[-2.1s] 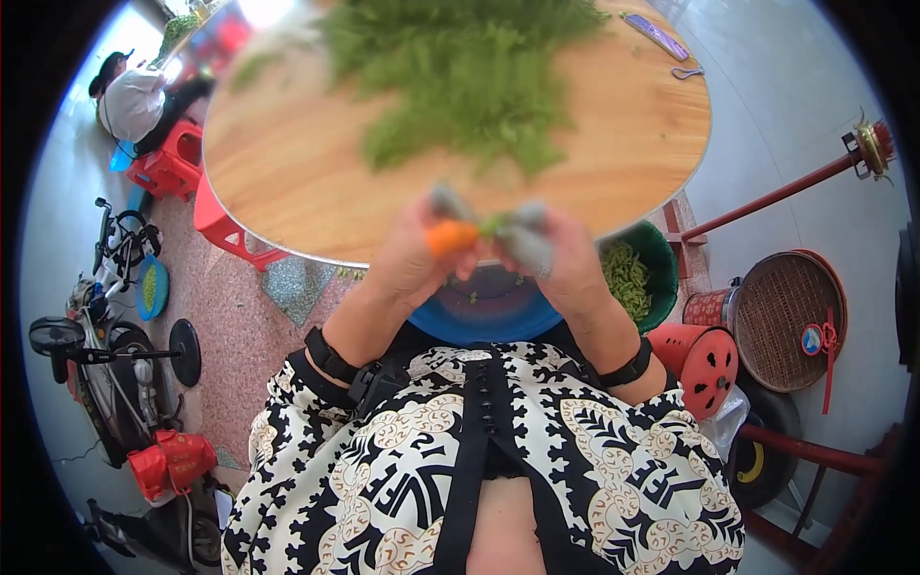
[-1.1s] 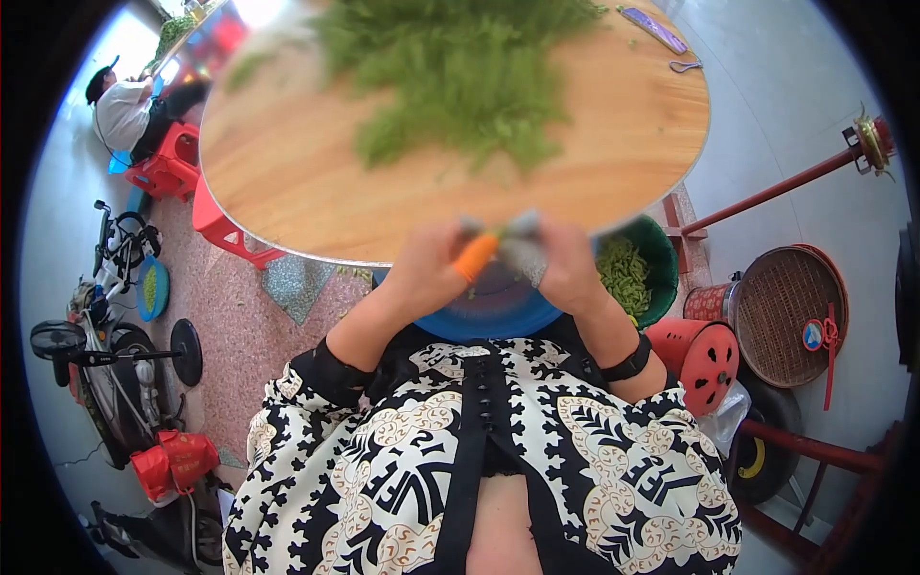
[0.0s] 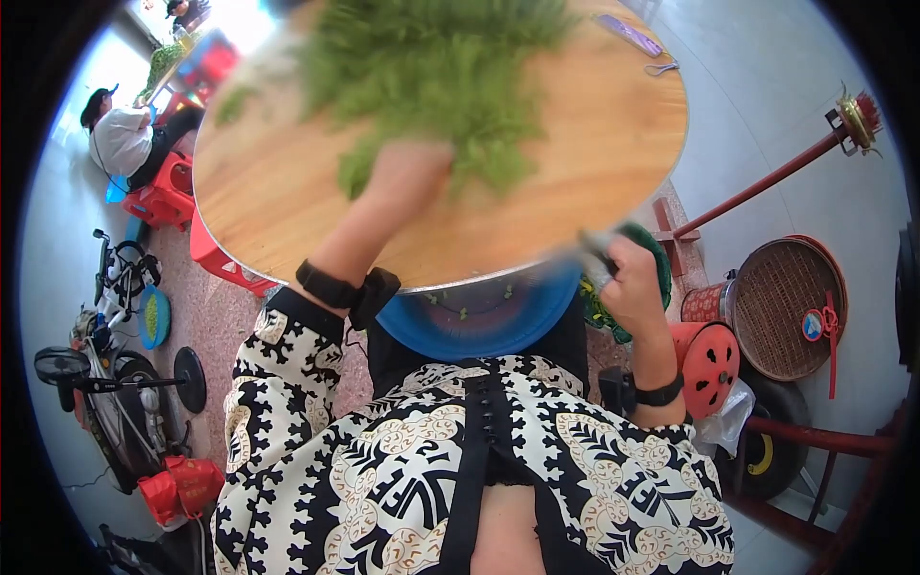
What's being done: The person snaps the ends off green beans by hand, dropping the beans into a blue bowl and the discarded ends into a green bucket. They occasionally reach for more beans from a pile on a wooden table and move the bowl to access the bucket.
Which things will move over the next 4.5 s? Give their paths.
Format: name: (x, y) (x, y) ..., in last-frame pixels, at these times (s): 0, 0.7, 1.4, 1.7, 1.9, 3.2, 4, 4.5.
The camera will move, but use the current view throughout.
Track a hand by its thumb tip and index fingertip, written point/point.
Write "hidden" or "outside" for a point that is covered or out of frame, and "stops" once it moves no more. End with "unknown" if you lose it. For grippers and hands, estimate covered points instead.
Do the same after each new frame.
green bean pod: hidden (482, 232) (473, 243) (473, 240) (476, 242) (479, 254) (482, 259) (464, 249)
left hand: (438, 172)/(428, 169) (483, 248)/(486, 252) (457, 259)/(467, 276) (462, 256)/(478, 273) (466, 259)/(480, 274) (478, 281)/(466, 266) (467, 268)/(469, 275) (462, 249)/(473, 253)
right hand: (587, 261)/(588, 242) (506, 229)/(487, 221) (500, 249)/(486, 247) (491, 254)/(479, 248) (488, 257)/(477, 247) (490, 267)/(481, 260) (490, 268)/(480, 266) (474, 266)/(471, 268)

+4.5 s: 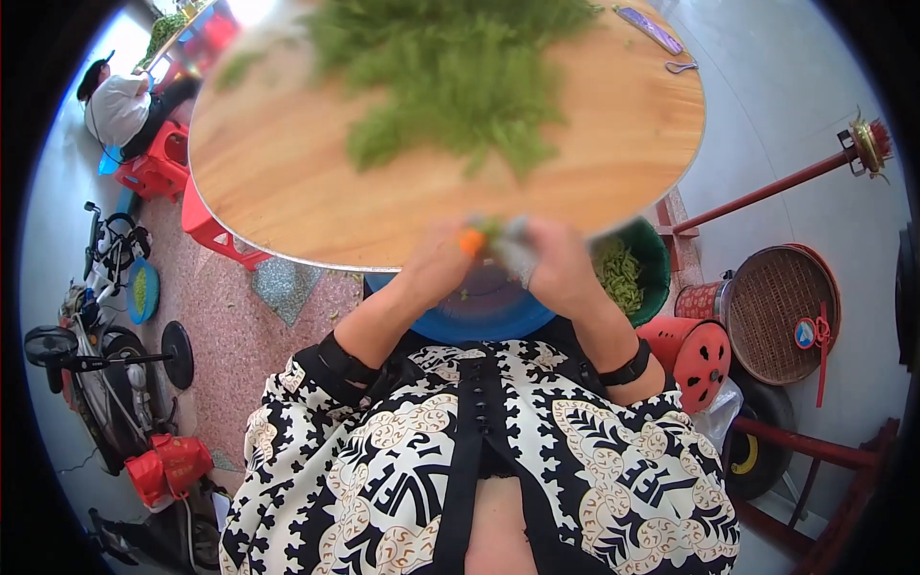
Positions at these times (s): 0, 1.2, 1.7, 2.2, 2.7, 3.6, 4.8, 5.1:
green bean pod: (492, 230) (487, 248) (475, 256) hidden hidden hidden hidden hidden
left hand: (489, 230)/(500, 235) (486, 262)/(484, 248) (469, 258)/(476, 255) (484, 317)/(501, 305) (469, 159)/(473, 154) (501, 240)/(492, 245) (496, 241)/(491, 246) (495, 237)/(479, 233)
right hand: (502, 249)/(498, 250) (498, 269)/(499, 266) (491, 288)/(498, 282) (638, 281)/(641, 275) (617, 268)/(616, 255) (534, 243)/(526, 248) (526, 227)/(519, 228) (515, 225)/(509, 226)

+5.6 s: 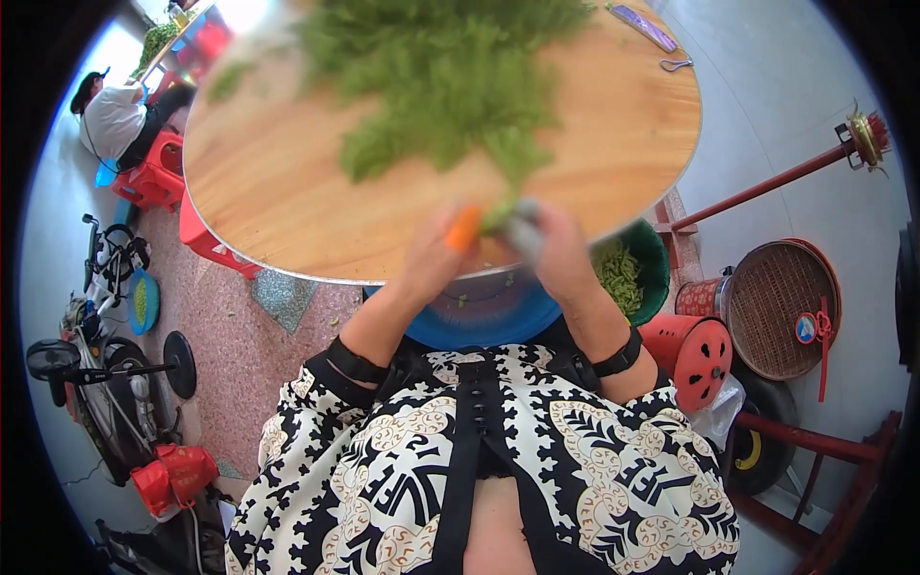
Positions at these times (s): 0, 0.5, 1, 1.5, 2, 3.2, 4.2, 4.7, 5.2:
green bean pod: (494, 220) (483, 217) (476, 227) (487, 234) hidden hidden hidden hidden hidden
left hand: (482, 210)/(485, 228) (472, 213)/(479, 220) (475, 235)/(480, 225) (479, 253)/(485, 237) (453, 210)/(457, 193) (479, 229)/(483, 208) (472, 234)/(474, 229) (490, 297)/(506, 282) (501, 165)/(504, 157)
right hand: (501, 225)/(496, 221) (487, 231)/(484, 228) (488, 242)/(483, 234) (499, 256)/(494, 248) (641, 282)/(638, 270) (496, 225)/(489, 219) (500, 247)/(497, 239) (617, 286)/(617, 277) (592, 246)/(589, 235)

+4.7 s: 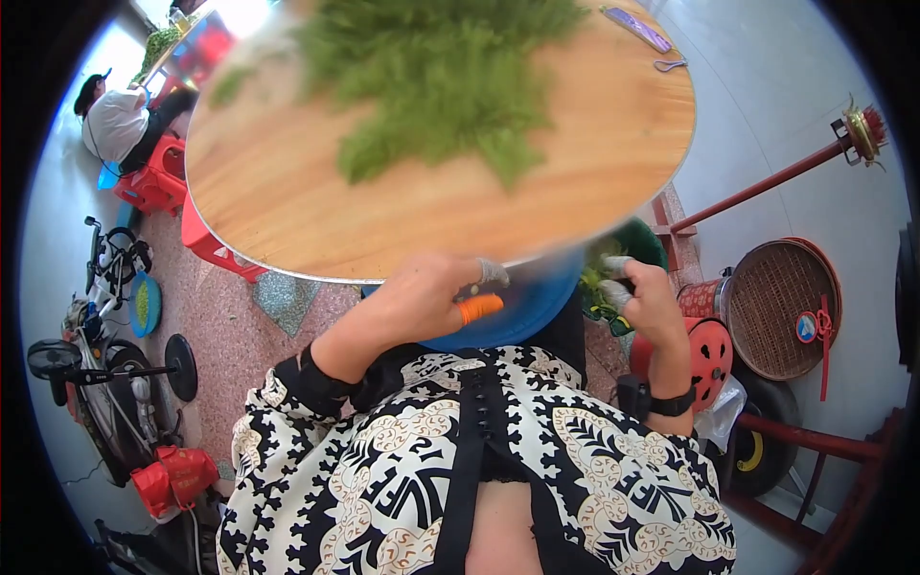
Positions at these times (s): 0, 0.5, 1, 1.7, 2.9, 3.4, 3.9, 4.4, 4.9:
green bean pod: hidden hidden (476, 177) (471, 211) (484, 265) (478, 269) (500, 289) hidden hidden
green bean pod: hidden hidden hidden hidden (463, 231) (463, 231) (463, 231) (469, 236) (486, 216)
left hand: (480, 293)/(496, 278) (493, 165)/(495, 158) (461, 200)/(458, 177) (461, 219)/(460, 200) (475, 274)/(476, 265) (465, 284)/(483, 267) (471, 300)/(491, 283) (442, 225)/(464, 213) (474, 236)/(471, 215)
right hand: (609, 283)/(609, 274) (582, 242)/(579, 232) (489, 183)/(483, 172) (477, 217)/(474, 211) (497, 290)/(495, 276) (503, 298)/(491, 284) (521, 308)/(517, 296) (604, 277)/(597, 268) (509, 228)/(495, 223)

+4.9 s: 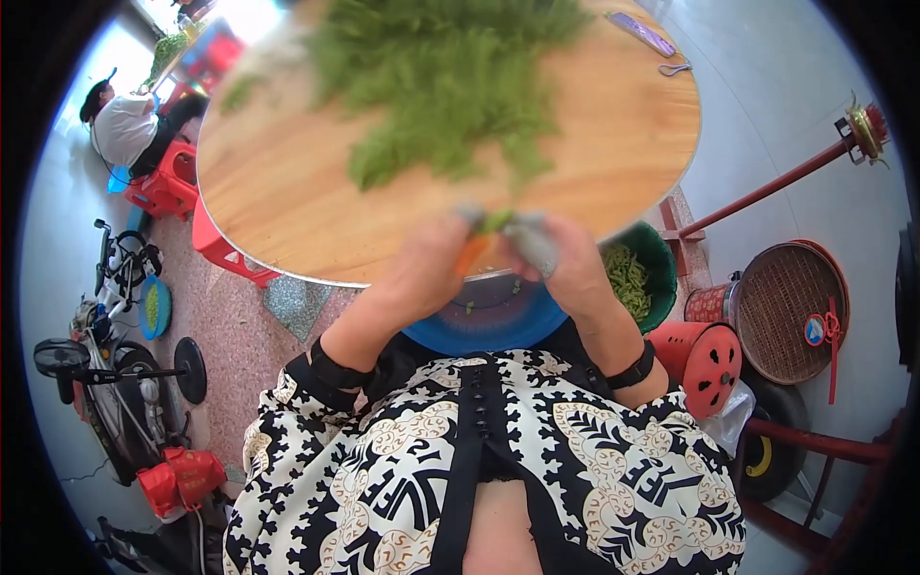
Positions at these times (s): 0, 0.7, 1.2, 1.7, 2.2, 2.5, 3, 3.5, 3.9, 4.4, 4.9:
green bean pod: (494, 221) (481, 233) (482, 225) (476, 230) (473, 237) (473, 219) (468, 213) (457, 232) (457, 225) (457, 226) hidden
left hand: (483, 241)/(480, 221) (472, 252)/(462, 240) (460, 231)/(470, 238) (471, 250)/(454, 242) (468, 262)/(455, 247) (466, 229)/(466, 234) (443, 203)/(462, 227) (449, 206)/(454, 207) (450, 186)/(459, 182) (461, 196)/(469, 200) (463, 202)/(466, 199)
right hand: (516, 233)/(503, 228) (491, 237)/(487, 236) (493, 229)/(488, 224) (487, 232)/(482, 228) (479, 246)/(476, 251) (477, 230)/(474, 228) (478, 225)/(477, 226) (471, 230)/(472, 235) (477, 232)/(477, 218) (479, 238)/(476, 225) (487, 208)/(485, 198)

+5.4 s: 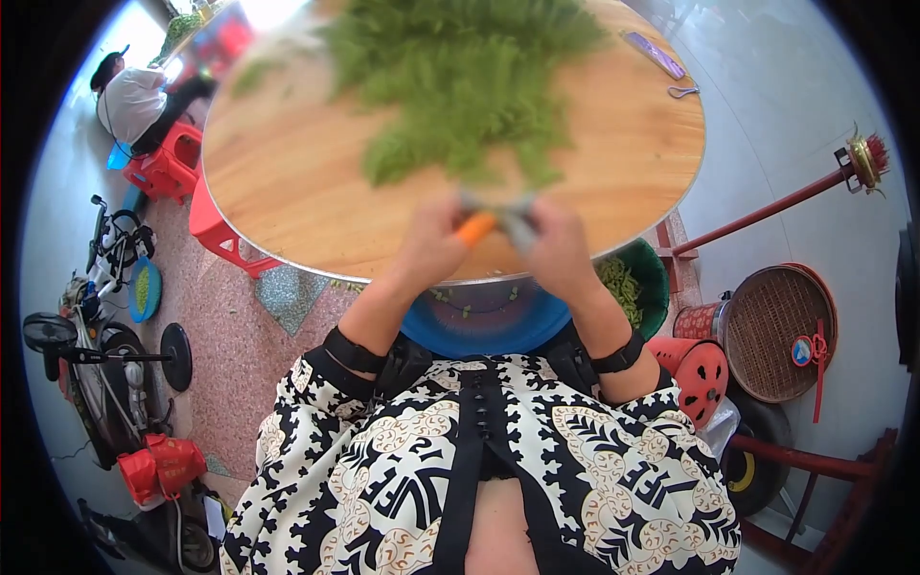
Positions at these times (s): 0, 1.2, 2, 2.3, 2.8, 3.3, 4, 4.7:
green bean pod: (496, 214) (621, 257) hidden hidden hidden hidden hidden hidden
green bean pod: hidden hidden (498, 194) (516, 227) (529, 219) (526, 227) stops
left hand: (490, 221)/(489, 214) (496, 289)/(516, 276) (491, 187)/(490, 185) (503, 233)/(509, 214) (509, 241)/(507, 229) (506, 247)/(497, 240) (507, 257)/(494, 247) (517, 252)/(500, 251)
right hand: (510, 225)/(504, 218) (641, 258)/(637, 246) (558, 239)/(544, 221) (536, 226)/(527, 213) (549, 234)/(536, 228) (539, 236)/(530, 236) stops

